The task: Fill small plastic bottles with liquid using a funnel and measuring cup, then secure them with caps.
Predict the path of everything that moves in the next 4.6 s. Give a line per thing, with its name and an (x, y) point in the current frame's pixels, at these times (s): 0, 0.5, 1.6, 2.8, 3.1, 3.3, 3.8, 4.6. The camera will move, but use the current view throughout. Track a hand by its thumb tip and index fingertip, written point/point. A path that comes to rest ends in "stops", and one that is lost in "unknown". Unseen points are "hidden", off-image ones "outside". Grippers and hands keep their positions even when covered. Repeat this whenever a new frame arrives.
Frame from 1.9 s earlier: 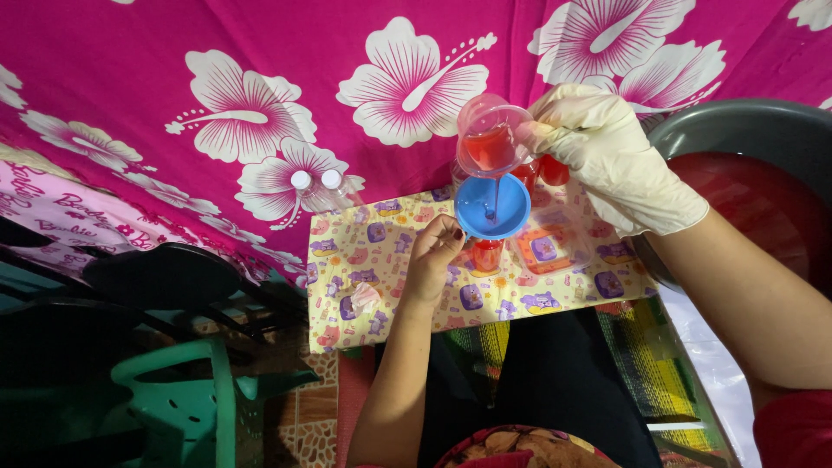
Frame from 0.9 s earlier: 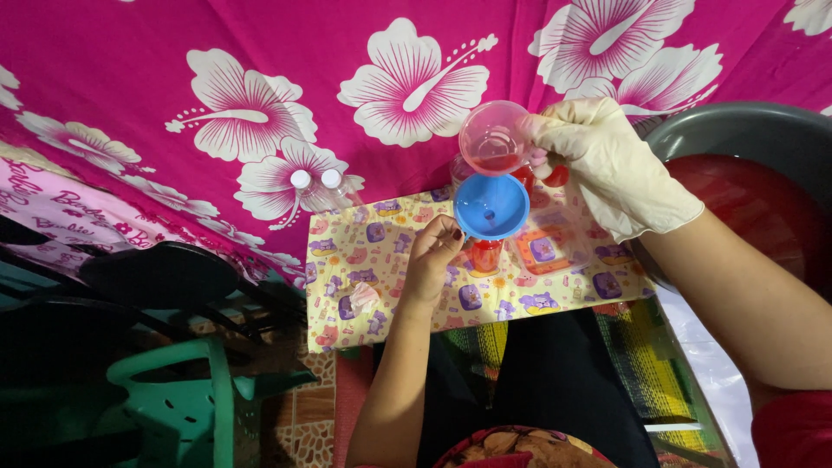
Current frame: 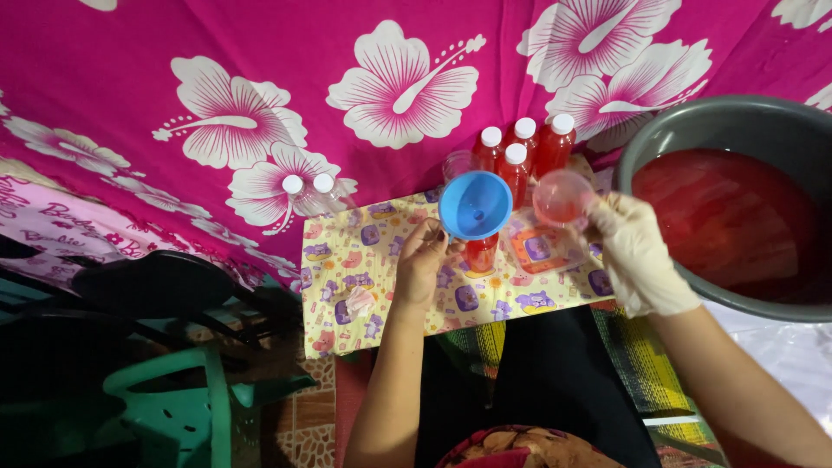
blue plastic funnel: (474, 207) (471, 208) (456, 212) (448, 210) (446, 210) (443, 210) (508, 215) (551, 242)
translucent pink measuring cup: (563, 200) (555, 246) (544, 254) stops
left hand: (445, 229)/(449, 236) (436, 232)/(443, 237) (421, 233)/(429, 233) (408, 234)/(424, 234) (404, 236)/(418, 235) (403, 236)/(416, 232) (463, 246)/(472, 238) (514, 295)/(512, 284)
right hand: (583, 191)/(581, 216) (574, 245)/(569, 261) (558, 253)/(559, 256) (744, 110)/(736, 138) (729, 114)/(730, 144) (723, 117)/(723, 145) (714, 121)/(716, 148) (706, 124)/(711, 150)

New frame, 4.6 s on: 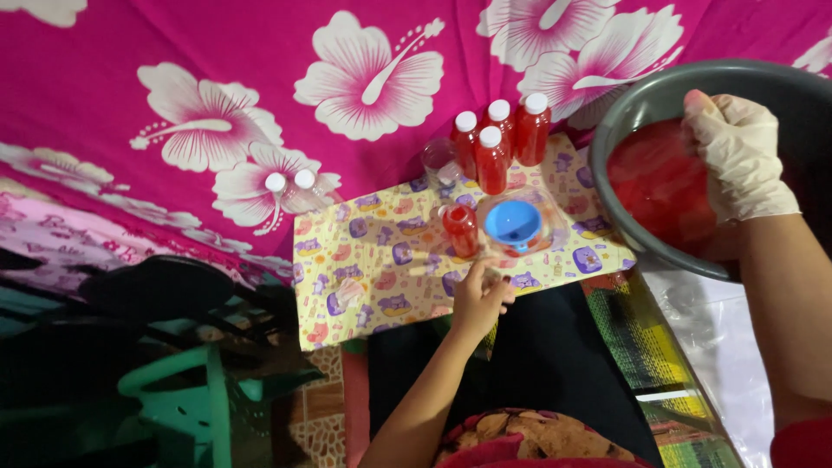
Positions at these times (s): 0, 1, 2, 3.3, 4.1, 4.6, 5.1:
white bottle cap: hidden hidden (494, 226) (472, 212) (467, 217) stops
left hand: (506, 279)/(505, 268) (455, 206)/(453, 216) (489, 242)/(484, 225) (497, 228)/(471, 203) (496, 240)/(470, 207) stops
right hand: (690, 92)/(697, 119) (730, 75)/(735, 108) (508, 212)/(502, 212) (497, 216)/(478, 190) (457, 232)/(453, 204) (443, 193)/(443, 153) (437, 221)/(423, 194)

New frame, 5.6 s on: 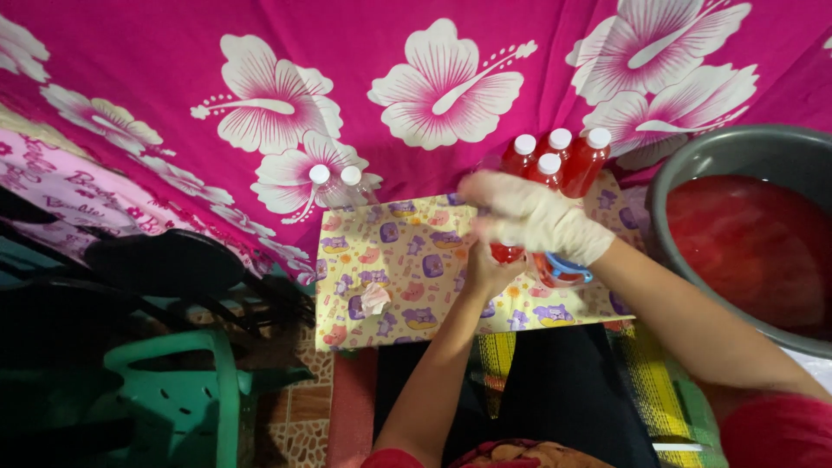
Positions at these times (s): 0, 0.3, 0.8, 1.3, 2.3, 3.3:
small plastic bottle of red liquid: (506, 252) (504, 260) (506, 258) (534, 233) (610, 167) (577, 198)
left hand: (531, 261)/(514, 228) (532, 256)/(524, 232) (538, 257)/(531, 241) (542, 259)/(520, 235) (496, 279)/(453, 236) (503, 293)/(470, 235)
right hand: (473, 228)/(461, 190) (462, 222)/(452, 204) (475, 245)/(468, 202) (490, 237)/(473, 206) (604, 110)/(617, 58) (564, 165)/(574, 105)

